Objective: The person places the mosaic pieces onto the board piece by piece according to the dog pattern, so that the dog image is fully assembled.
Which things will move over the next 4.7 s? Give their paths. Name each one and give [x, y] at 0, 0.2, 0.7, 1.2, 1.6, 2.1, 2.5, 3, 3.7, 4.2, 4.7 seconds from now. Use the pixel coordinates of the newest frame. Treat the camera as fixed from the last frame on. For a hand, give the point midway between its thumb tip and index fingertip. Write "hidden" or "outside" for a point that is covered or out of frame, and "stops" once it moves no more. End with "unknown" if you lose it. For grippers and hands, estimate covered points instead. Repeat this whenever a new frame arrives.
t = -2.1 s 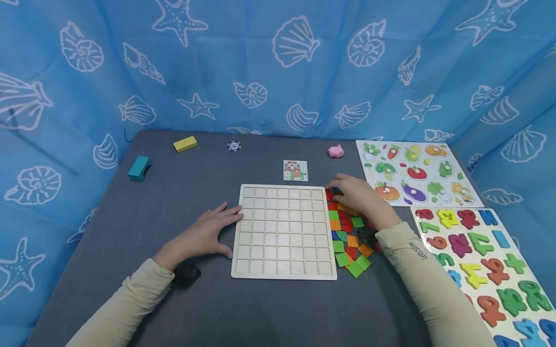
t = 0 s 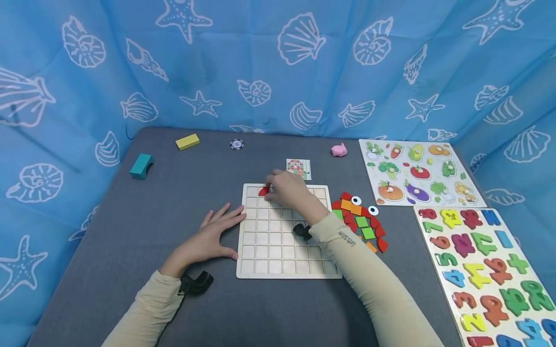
orange square tile: [346, 204] [346, 204] [345, 204] [345, 204] [344, 198] [289, 189] [276, 189] stops
right hand: [271, 194] [276, 189] [342, 195] [353, 206] [349, 202] [296, 192] [283, 191] [282, 193] [330, 190] [345, 196] [344, 194]

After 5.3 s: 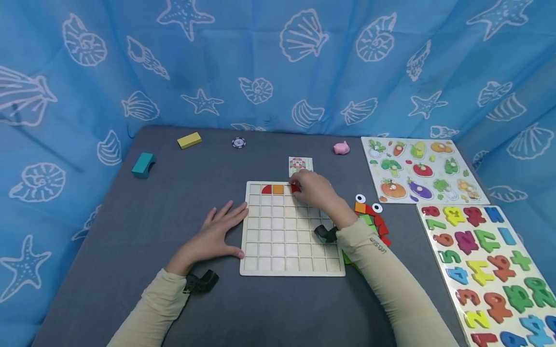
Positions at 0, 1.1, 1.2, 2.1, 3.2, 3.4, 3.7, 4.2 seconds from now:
red quarter-circle tile: [339, 203] [339, 203] [339, 203] [340, 200] [254, 198] stops
right hand: [297, 189] [347, 191] [354, 194] [346, 201] [263, 200] [261, 200] [280, 195] [345, 213]

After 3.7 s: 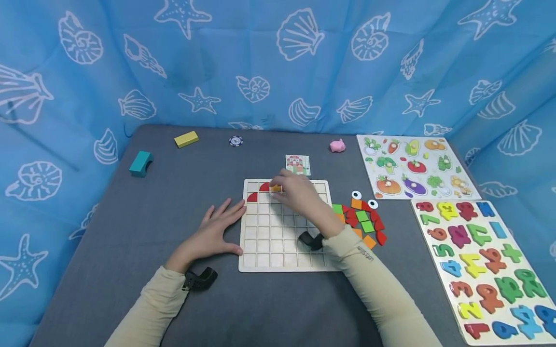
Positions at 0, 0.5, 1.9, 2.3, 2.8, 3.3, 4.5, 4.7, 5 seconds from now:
green square tile: [337, 208] [337, 209] [257, 207] [252, 207] stops
red quarter-circle tile: [352, 222] [352, 222] [352, 222] [352, 222] [352, 222] [352, 222] [351, 222] [351, 221] [337, 215]
right hand: [278, 192] [341, 209] [260, 208] [254, 209] [308, 200] [360, 221] [354, 224] [353, 225] [337, 219]

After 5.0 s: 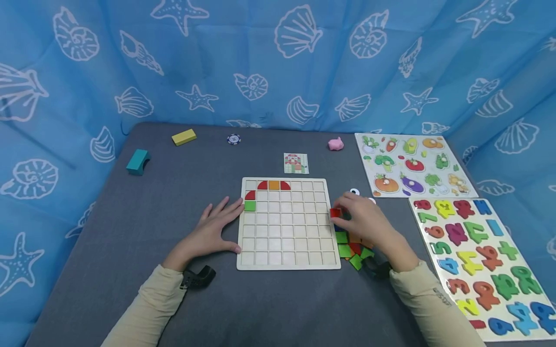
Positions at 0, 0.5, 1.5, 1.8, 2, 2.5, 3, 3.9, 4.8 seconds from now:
red quarter-circle tile: [335, 213] [254, 217] [249, 218] stops
round eye tile: [354, 192] [354, 192] [354, 192] [354, 192] [354, 192] [353, 192] [293, 191] [262, 196] [262, 196]
right hand: [335, 217] [257, 219] [279, 208] [337, 196] [358, 192] [356, 191] [293, 193] [273, 196] [347, 204]

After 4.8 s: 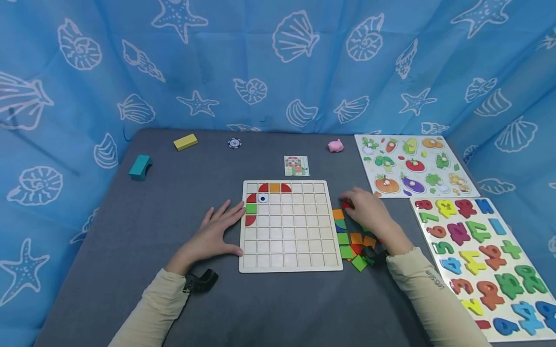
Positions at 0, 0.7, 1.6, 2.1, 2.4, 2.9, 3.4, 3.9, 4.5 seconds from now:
red triangle tile: [345, 204] [294, 197] [274, 199] stops
round eye tile: [372, 202] [372, 202] [372, 202] [372, 202] [373, 202] [354, 195] [289, 197] stops
right hand: [348, 205] [299, 197] [284, 197] [360, 196] [376, 203] [357, 198] [294, 197] [291, 199] [345, 196]

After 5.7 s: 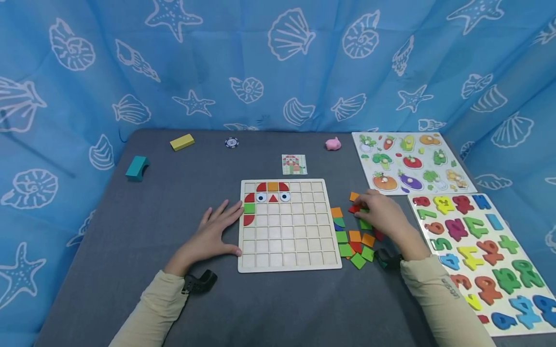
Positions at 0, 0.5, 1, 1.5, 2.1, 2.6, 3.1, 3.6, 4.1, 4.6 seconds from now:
red quarter-circle tile: [354, 208] [286, 205] [262, 207] stops
red mosaic tile: [364, 204] [364, 204] [364, 204] [364, 204] [365, 204] [365, 200] [360, 202] [347, 205] [346, 208] [346, 211]
right hand: [358, 210] [291, 206] [267, 210] [288, 202] [367, 206] [366, 204] [360, 204] [348, 209] [349, 213] [353, 214]

